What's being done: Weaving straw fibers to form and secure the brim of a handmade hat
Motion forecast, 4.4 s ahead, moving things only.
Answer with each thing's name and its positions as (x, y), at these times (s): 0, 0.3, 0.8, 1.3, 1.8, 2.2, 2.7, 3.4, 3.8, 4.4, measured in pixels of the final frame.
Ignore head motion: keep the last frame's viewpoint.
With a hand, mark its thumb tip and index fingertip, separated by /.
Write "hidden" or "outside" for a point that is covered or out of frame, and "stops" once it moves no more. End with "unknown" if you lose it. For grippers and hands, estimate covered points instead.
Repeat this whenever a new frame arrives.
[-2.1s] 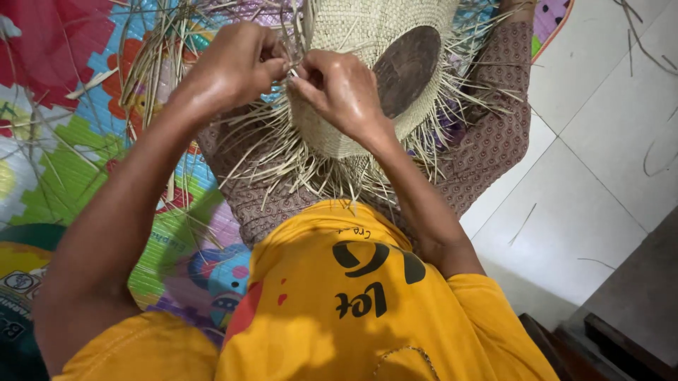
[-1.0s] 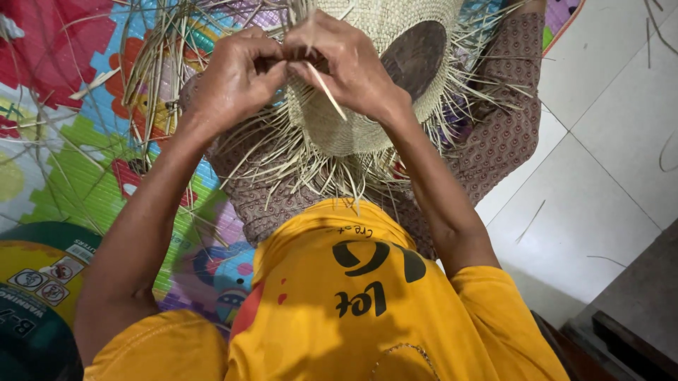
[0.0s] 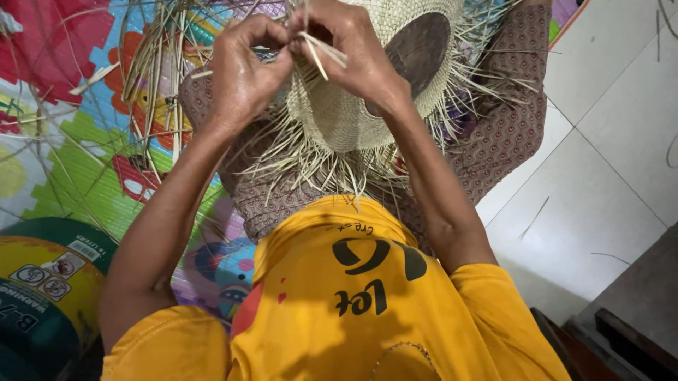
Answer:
partly woven straw hat with dark round top: (371, 64) (369, 63) (372, 62) (373, 62) (376, 62) (375, 61) (378, 63) (387, 60) (394, 54) (384, 58)
left hand: (290, 47)/(288, 47) (288, 44)/(287, 49) (295, 45)/(293, 51) (299, 40)/(302, 52) (301, 47)/(295, 57) (296, 54)/(301, 46) (301, 45)/(300, 45) (301, 41)/(298, 29) (307, 40)/(295, 59) (299, 51)/(293, 45)
right hand: (290, 41)/(290, 35) (298, 64)/(297, 62) (299, 26)/(306, 26) (304, 72)/(306, 61) (308, 62)/(311, 49) (310, 32)/(307, 25) (315, 45)/(312, 27) (310, 146)/(308, 131) (320, 83)/(309, 83) (315, 52)/(301, 33)

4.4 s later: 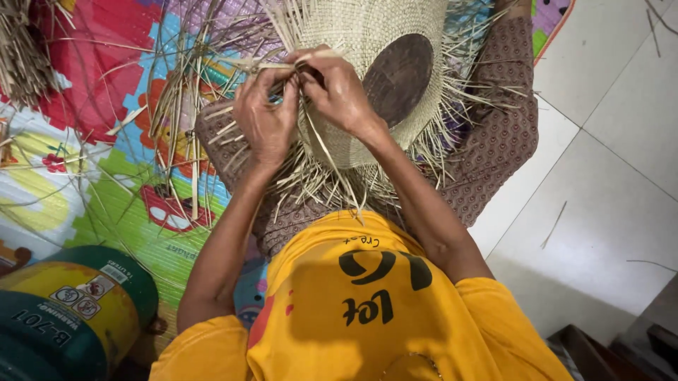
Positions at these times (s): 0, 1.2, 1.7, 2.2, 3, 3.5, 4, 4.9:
left hand: (290, 77)/(285, 73) (280, 76)/(267, 87) (276, 82)/(278, 88) (279, 79)/(279, 87) (283, 71)/(282, 84) (284, 61)/(277, 69) (288, 62)/(278, 68) (282, 77)/(283, 78)
right hand: (305, 77)/(291, 62) (266, 88)/(273, 80) (292, 81)/(300, 79) (328, 43)/(333, 45) (288, 82)/(282, 74) (286, 62)/(289, 52) (285, 63)/(293, 58) (292, 55)/(290, 52)

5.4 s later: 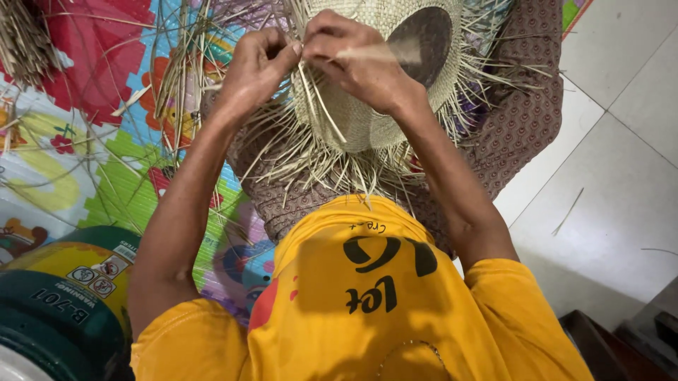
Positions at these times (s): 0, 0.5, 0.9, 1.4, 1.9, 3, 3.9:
left hand: (298, 48)/(293, 58) (293, 52)/(289, 52) (299, 44)/(294, 47) (306, 37)/(298, 59) (307, 42)/(296, 49) (279, 41)/(285, 44) (285, 51)/(278, 57)
right hand: (302, 59)/(302, 55) outside (316, 46)/(318, 53) (312, 93)/(320, 95) (324, 32)/(317, 30) (256, 87)/(246, 75) (297, 30)/(289, 23)

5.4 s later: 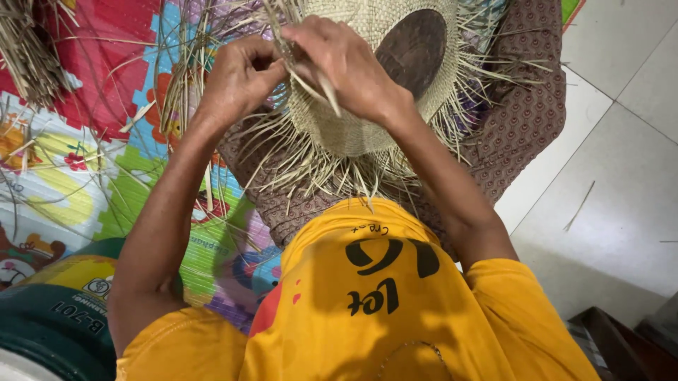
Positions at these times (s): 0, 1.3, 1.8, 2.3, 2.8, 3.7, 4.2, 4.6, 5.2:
left hand: (285, 65)/(283, 68) (279, 55)/(284, 55) (285, 51)/(284, 51) (284, 53)/(284, 64) (290, 48)/(283, 52) (292, 52)/(284, 62) (299, 47)/(294, 50) (302, 42)/(285, 23) (296, 42)/(285, 57)
right hand: (291, 58)/(289, 36) (286, 33)/(292, 33) (289, 45)/(289, 49) (290, 44)/(292, 50) (299, 36)/(294, 38) unknown

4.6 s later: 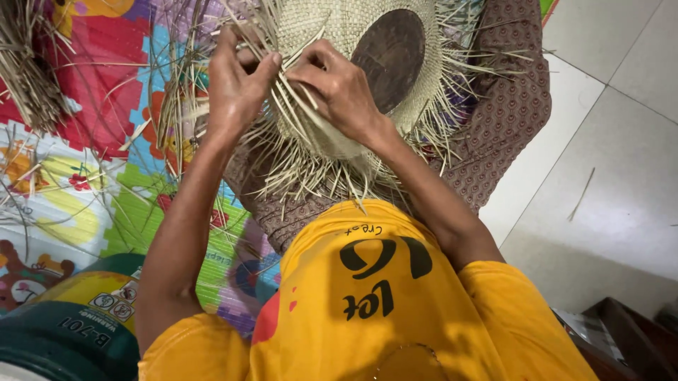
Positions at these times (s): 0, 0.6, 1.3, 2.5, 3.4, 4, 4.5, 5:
left hand: (275, 53)/(258, 36) (270, 53)/(264, 68) (272, 62)/(260, 57) (252, 72)/(252, 67) (263, 72)/(262, 83) (267, 64)/(264, 77) (256, 75)/(265, 76) (263, 69)/(264, 75)
right hand: (293, 81)/(290, 72) (293, 45)/(283, 39) (285, 63)/(280, 52) (236, 65)/(216, 45) (284, 51)/(294, 54) (262, 64)/(266, 55) (260, 57)/(271, 53) (264, 63)/(273, 63)

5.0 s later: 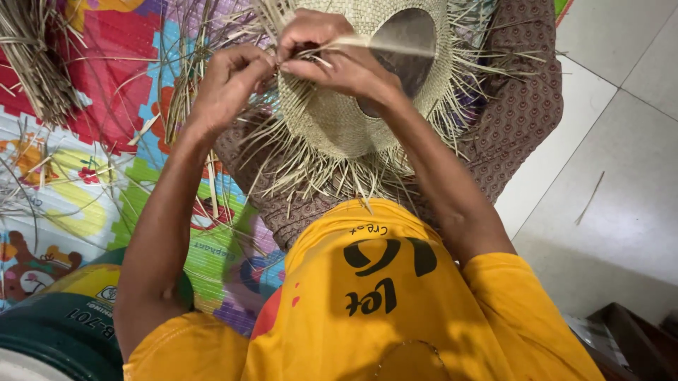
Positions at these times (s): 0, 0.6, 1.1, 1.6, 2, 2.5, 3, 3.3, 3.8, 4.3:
left hand: (273, 65)/(274, 71) (268, 59)/(268, 71) (273, 60)/(269, 60) (270, 64)/(271, 70) (271, 59)/(272, 62) (269, 56)/(269, 58) (274, 57)/(275, 66) (280, 55)/(275, 57) (284, 49)/(281, 63) (282, 52)/(282, 51)
right hand: (275, 60)/(284, 60) (276, 34)/(274, 31) (277, 43)/(277, 39) (275, 54)/(272, 56) (269, 38)/(272, 31) (284, 64)/(289, 71) (278, 33)/(275, 26) (288, 46)/(287, 48) (285, 41)/(280, 35) (292, 38)/(289, 31)

